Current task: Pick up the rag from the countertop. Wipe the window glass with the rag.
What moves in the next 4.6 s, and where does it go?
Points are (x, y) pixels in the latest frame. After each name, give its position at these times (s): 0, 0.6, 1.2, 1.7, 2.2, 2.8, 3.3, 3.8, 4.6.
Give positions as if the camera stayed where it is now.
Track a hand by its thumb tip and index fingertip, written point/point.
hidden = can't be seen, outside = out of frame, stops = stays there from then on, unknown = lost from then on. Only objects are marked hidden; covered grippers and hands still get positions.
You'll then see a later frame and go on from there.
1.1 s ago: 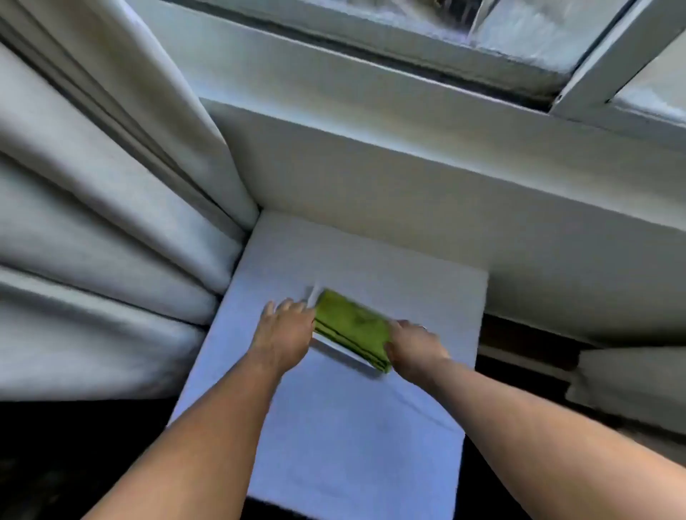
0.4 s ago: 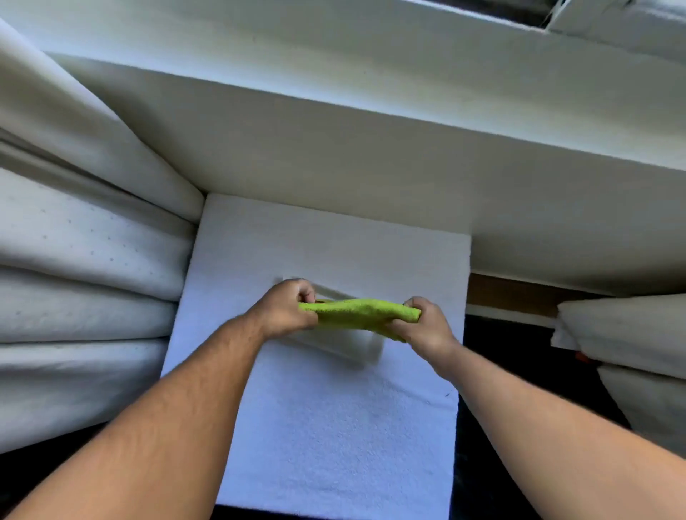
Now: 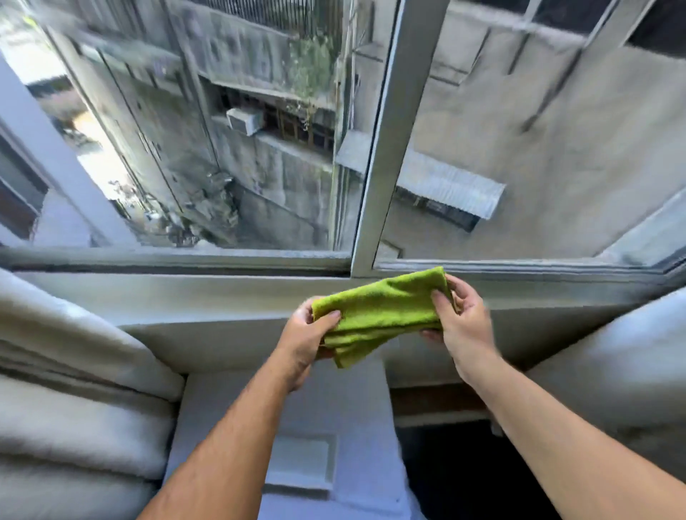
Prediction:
green folded rag: (381, 312) outside outside outside outside outside outside outside outside
left hand: (340, 315)/(339, 302) outside unknown
right hand: (431, 290)/(430, 278) outside outside outside outside unknown

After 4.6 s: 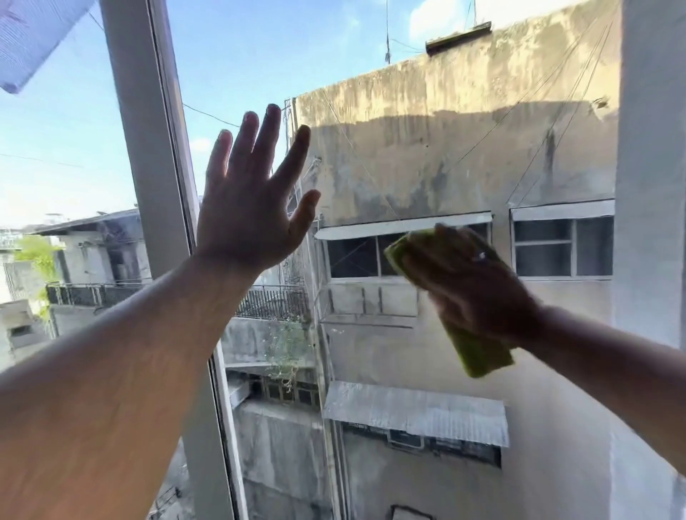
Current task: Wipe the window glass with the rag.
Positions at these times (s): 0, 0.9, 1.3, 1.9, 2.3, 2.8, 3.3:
green folded rag: (454, 302) (396, 323) (364, 348) (440, 241) (402, 321) (420, 319) outside
left hand: (311, 188)/(295, 125) (310, 185)/(292, 121) (308, 185)/(292, 124) (309, 185)/(293, 122) (364, 297)/(348, 215) (414, 306)/(410, 235) outside
right hand: (427, 276)/(404, 245) (371, 311)/(330, 290) (339, 347)/(294, 306) (422, 225)/(410, 166) (388, 310)/(371, 255) (406, 327)/(449, 299) outside

